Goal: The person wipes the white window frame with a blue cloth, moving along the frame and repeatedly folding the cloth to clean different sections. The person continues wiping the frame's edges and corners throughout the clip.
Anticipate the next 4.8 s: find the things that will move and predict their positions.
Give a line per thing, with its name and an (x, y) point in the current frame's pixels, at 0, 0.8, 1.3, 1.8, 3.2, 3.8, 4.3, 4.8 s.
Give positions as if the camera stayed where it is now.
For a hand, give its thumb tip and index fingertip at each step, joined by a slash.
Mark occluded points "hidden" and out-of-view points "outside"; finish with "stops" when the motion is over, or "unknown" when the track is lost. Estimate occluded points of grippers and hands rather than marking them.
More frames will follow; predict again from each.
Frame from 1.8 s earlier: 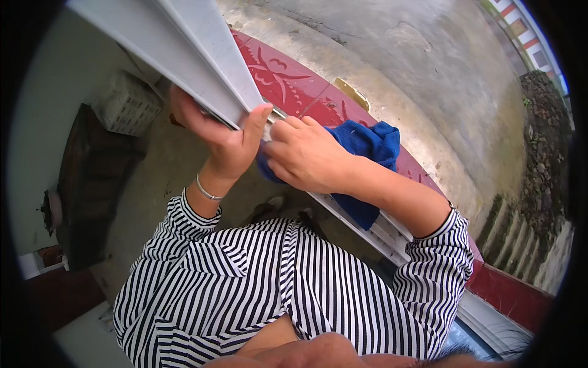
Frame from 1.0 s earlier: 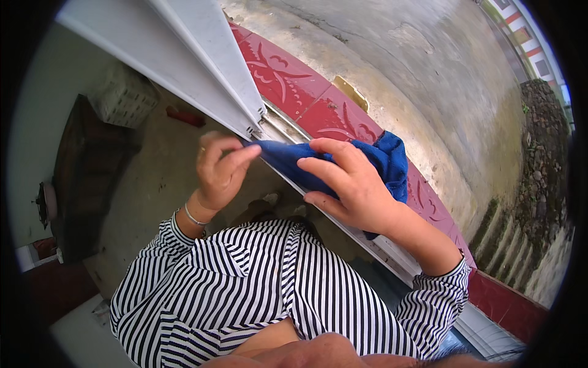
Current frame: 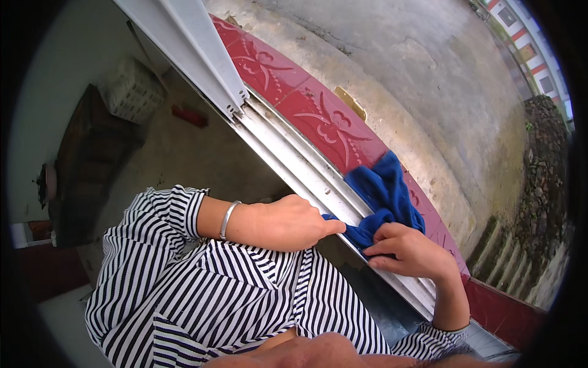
blue cloth: (381, 201) (350, 164) (379, 199) (350, 165) (472, 125) (346, 147) (267, 113) (261, 115)
left hand: (310, 231)/(337, 223) (245, 167)/(266, 148) (303, 224)/(323, 213) (226, 139)/(244, 123) (322, 106)/(332, 80) (327, 135)/(341, 116) (234, 161)/(240, 154) (221, 149)/(226, 141)
right hand: (368, 266)/(367, 253) (295, 206)/(301, 185) (354, 264)/(359, 249) (252, 164)/(264, 148) (530, 101)/(520, 101) (368, 179)/(378, 152) (308, 87)/(299, 71) (254, 100)/(252, 96)

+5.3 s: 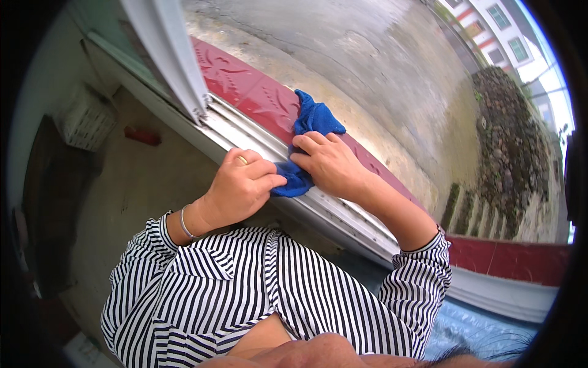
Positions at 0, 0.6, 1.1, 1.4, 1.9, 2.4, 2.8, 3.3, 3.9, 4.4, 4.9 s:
blue cloth: (308, 136) (436, 162) (357, 150) (316, 143) (350, 159) (406, 201) (417, 210) (407, 198) (414, 102) (395, 134) (322, 118)
left hand: (266, 189)/(282, 182) (427, 124)/(431, 127) (308, 101)/(313, 104) (253, 138)/(258, 139) (288, 160)/(304, 156) (378, 217)/(390, 212) (405, 237)/(408, 234) (370, 213)/(378, 213) (400, 34)/(406, 41) (371, 70)/(376, 76) (303, 66)/(311, 69)
right hand: (312, 170)/(298, 161) (463, 167)/(458, 158) (388, 169)/(387, 163) (315, 193)/(318, 180) (364, 221)/(373, 217) (411, 237)/(417, 243) (425, 240)/(423, 248) (379, 222)/(386, 217) (450, 126)/(452, 128) (435, 151)/(435, 149) (351, 150)/(351, 140)

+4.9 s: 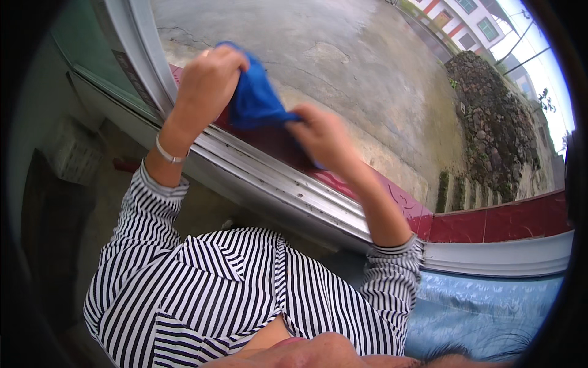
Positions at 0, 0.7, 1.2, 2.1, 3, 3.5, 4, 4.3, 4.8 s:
blue cloth: (259, 103) (312, 144) (384, 184) (363, 167) (280, 100) (264, 134) (346, 166) (384, 187) (393, 188)
left hand: (236, 66)/(244, 67) (284, 164)/(297, 162) (377, 210)/(382, 208) (318, 168)/(324, 170) (240, 65)/(253, 61) (226, 156)/(240, 152) (338, 197)/(354, 196) (379, 217)/(384, 215) (381, 217)/(394, 219)
right hand: (291, 125)/(291, 118) (332, 189)/(340, 192) (408, 216)/(411, 224) (339, 189)/(355, 198) (303, 107)/(309, 107) (260, 182)/(268, 173) (366, 209)/(369, 209) (408, 224)/(408, 229) (404, 220)/(406, 228)

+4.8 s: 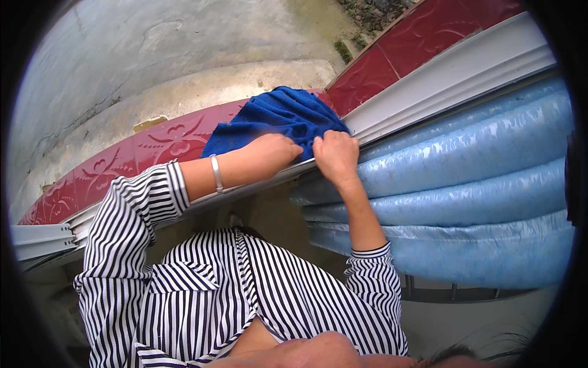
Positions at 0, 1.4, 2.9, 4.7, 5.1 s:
blue cloth: (277, 120) (90, 154) (309, 87) (394, 77) (365, 82)
left hand: (284, 166)/(304, 154) (45, 148)/(48, 126) (362, 109)/(375, 101) (468, 45)/(470, 27) (445, 57)/(446, 38)
right hand: (322, 141)/(333, 146) (147, 158)/(149, 152) (372, 120)/(374, 119) (458, 101)/(470, 97) (501, 51)/(523, 49)

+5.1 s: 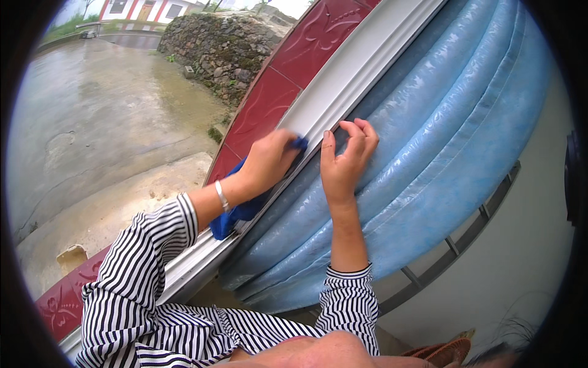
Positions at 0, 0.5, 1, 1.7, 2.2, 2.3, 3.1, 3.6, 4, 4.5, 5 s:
blue cloth: (250, 195) (286, 140) (244, 206) (274, 188) (307, 143) (304, 144) (227, 248) (196, 225) (178, 225) (179, 225) (187, 222)
left hand: (295, 150)/(292, 137) (370, 57)/(354, 46) (283, 170)/(275, 157) (327, 113)/(313, 107) (384, 56)/(370, 48) (383, 69)/(367, 56) (240, 234)/(239, 226) (215, 202)/(211, 195) (206, 228)/(204, 226) (221, 218)/(220, 216) (227, 234)/(233, 228)
right hand: (330, 132)/(345, 122) (320, 129)/(340, 115) (297, 170)/(329, 128) (309, 163)/(335, 137) (296, 167)/(324, 138) (297, 168)/(328, 139) (301, 176)/(324, 150) (293, 185)/(300, 172) (257, 197)/(260, 184) (275, 188)/(276, 181) (273, 205)/(274, 200)

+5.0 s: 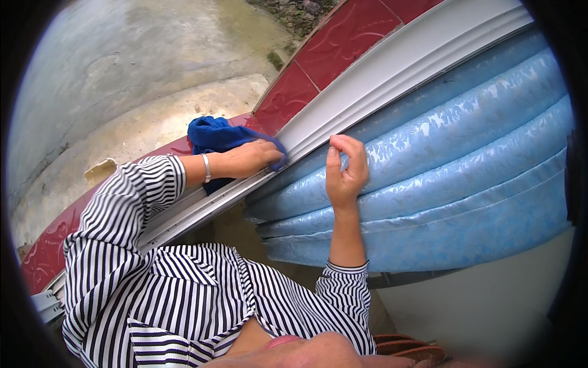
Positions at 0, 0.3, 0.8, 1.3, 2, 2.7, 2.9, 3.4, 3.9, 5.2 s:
blue cloth: (225, 143) (224, 144) (227, 145) (227, 142) (226, 147) (229, 139) (230, 138) (250, 152) (233, 155) (203, 173)
left hand: (267, 165)/(276, 160) (266, 172)/(279, 166) (276, 168)/(292, 154) (268, 168)/(280, 160) (259, 163)/(259, 158) (278, 158)/(277, 154) (287, 156)/(284, 153) (258, 165)/(270, 147) (246, 178)/(243, 170) (259, 178)/(260, 169)
right hand: (332, 147)/(335, 141) (330, 150)/(332, 145) (321, 157)/(323, 152) (320, 161)/(321, 156) (315, 171)/(316, 166) (298, 172)/(299, 165) (300, 173)/(301, 167) (287, 173)/(294, 159) (294, 176)/(295, 171) (306, 157)/(310, 149)

